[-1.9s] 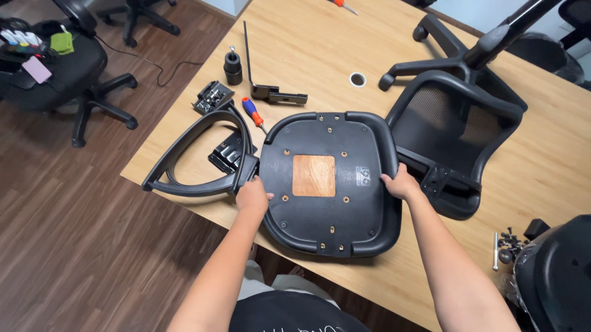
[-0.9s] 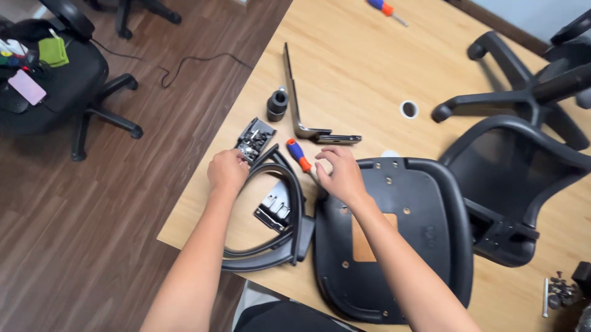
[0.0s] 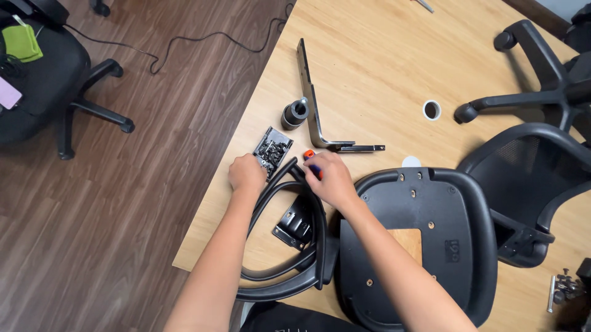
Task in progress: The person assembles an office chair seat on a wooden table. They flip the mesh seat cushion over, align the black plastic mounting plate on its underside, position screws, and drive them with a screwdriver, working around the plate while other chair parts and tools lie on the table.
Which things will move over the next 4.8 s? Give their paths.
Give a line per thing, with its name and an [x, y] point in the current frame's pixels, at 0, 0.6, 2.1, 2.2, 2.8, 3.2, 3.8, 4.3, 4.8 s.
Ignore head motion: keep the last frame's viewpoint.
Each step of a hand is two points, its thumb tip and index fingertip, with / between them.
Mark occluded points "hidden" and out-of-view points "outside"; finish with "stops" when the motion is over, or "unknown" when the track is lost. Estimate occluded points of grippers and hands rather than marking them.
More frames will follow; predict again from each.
blue and orange screwdriver: [314, 166] [317, 165] [416, 178] [416, 179] [411, 181] [411, 180] [409, 179] [407, 180] [393, 181]
left hand: [261, 169]/[254, 167] [262, 170]/[259, 166] [330, 185]/[325, 183] [350, 194]/[350, 192] [370, 199]/[368, 193] [363, 197]/[364, 196] [371, 200]/[369, 197] [371, 201]/[373, 196] [372, 205]/[368, 198]
right hand: [307, 171]/[308, 165] [316, 178]/[322, 158] [426, 197]/[437, 182] [427, 199]/[439, 182] [422, 195]/[433, 179] [422, 194]/[432, 177] [421, 193]/[431, 176] [418, 195]/[429, 177] [403, 198]/[414, 183]

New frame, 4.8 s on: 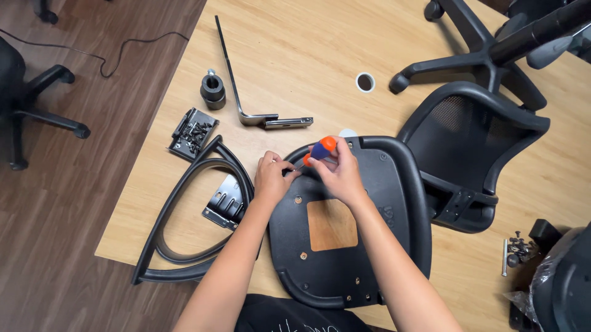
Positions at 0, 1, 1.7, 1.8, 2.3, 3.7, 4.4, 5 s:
blue and orange screwdriver: [319, 151] [302, 151] [305, 149] [304, 154] [304, 155] [303, 157] stops
right hand: [312, 160]/[321, 144] [303, 160]/[297, 146] [302, 159]/[303, 149] [301, 164]/[301, 153] [298, 168]/[300, 153] [299, 174]/[297, 153] stops

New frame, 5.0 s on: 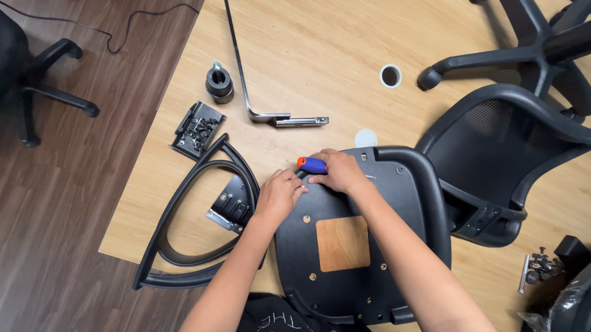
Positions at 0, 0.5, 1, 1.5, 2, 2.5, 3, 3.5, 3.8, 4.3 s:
blue and orange screwdriver: [315, 166] [315, 166] [315, 165] [315, 165] [315, 167] [315, 167] [315, 169] [325, 149] [323, 155] [324, 165]
left hand: [307, 190]/[301, 186] [300, 190]/[304, 188] [305, 190]/[300, 191] [306, 190]/[299, 190] [302, 192]/[304, 187] [302, 186]/[303, 177] [306, 192]/[299, 181] [304, 189]/[300, 180] [305, 192]/[302, 174] [290, 171]/[298, 173]
right hand: [310, 182]/[310, 158] [310, 183]/[310, 159] [310, 183]/[310, 159] [310, 182]/[310, 159] [310, 182]/[310, 158] [310, 181]/[310, 157] [311, 181]/[310, 156] [312, 157]/[319, 152] [317, 169]/[320, 153] [313, 178]/[317, 156]

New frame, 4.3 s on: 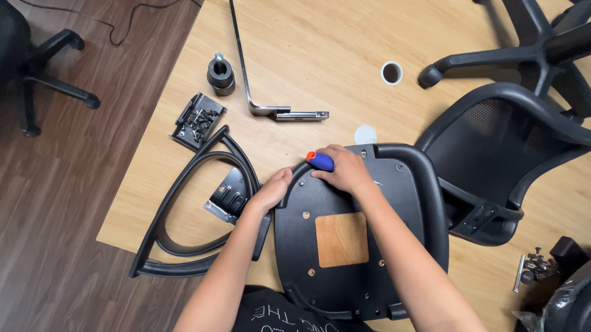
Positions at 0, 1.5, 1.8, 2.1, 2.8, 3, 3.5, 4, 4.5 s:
blue and orange screwdriver: [323, 162] [309, 135] [300, 148] [298, 153] [300, 156] [301, 156] [303, 159] [304, 164] [307, 159]
left hand: [290, 168]/[298, 171] [295, 186]/[288, 175] [297, 188]/[288, 176] [300, 188]/[292, 177] [300, 189]/[293, 177] [300, 189]/[293, 178] [300, 188]/[293, 175] [299, 188]/[292, 175] [309, 185]/[300, 162]
right hand: [312, 174]/[317, 153] [307, 138]/[299, 123] [297, 155]/[287, 139] [294, 163]/[288, 145] [296, 166]/[289, 149] [295, 166]/[289, 148] [297, 171]/[294, 152] [299, 177]/[295, 151] [286, 171]/[308, 159]

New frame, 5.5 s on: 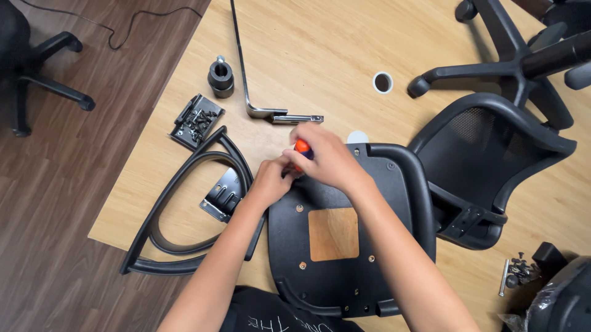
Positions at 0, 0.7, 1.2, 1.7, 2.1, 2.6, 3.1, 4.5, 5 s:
blue and orange screwdriver: [301, 152] [303, 152] [297, 155] [300, 156] [294, 153] [302, 152] [300, 157] hidden [304, 169]
left hand: [295, 172]/[297, 164] [296, 193]/[291, 186] [297, 167]/[297, 162] [305, 172]/[304, 154] [300, 163]/[297, 151] [302, 164]/[300, 150] [300, 176]/[291, 151] [304, 187]/[282, 179] [303, 187]/[282, 179]
right hand: [288, 155]/[300, 141] [293, 167]/[298, 148] [276, 163]/[295, 141] [289, 166]/[301, 146] [289, 165]/[282, 142] [287, 159]/[311, 145] [304, 155]/[292, 140] [309, 168]/[310, 167] [316, 174]/[317, 164]

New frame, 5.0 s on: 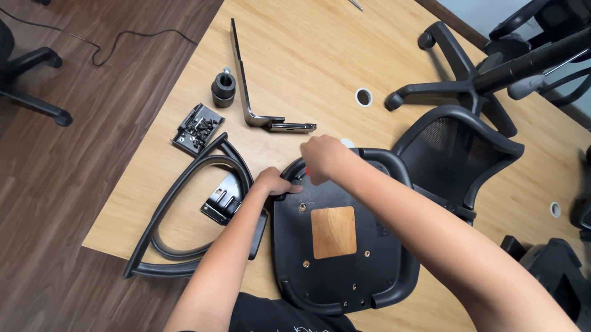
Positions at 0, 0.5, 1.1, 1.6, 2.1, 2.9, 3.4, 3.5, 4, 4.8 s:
right hand: [319, 174]/[319, 165] [321, 170]/[323, 167] [317, 165]/[321, 163] [314, 170]/[314, 166] [311, 168]/[312, 164] [315, 173]/[324, 177] [312, 172]/[318, 168] [315, 172]/[323, 173] [311, 170]/[311, 163] [317, 169]/[315, 162]

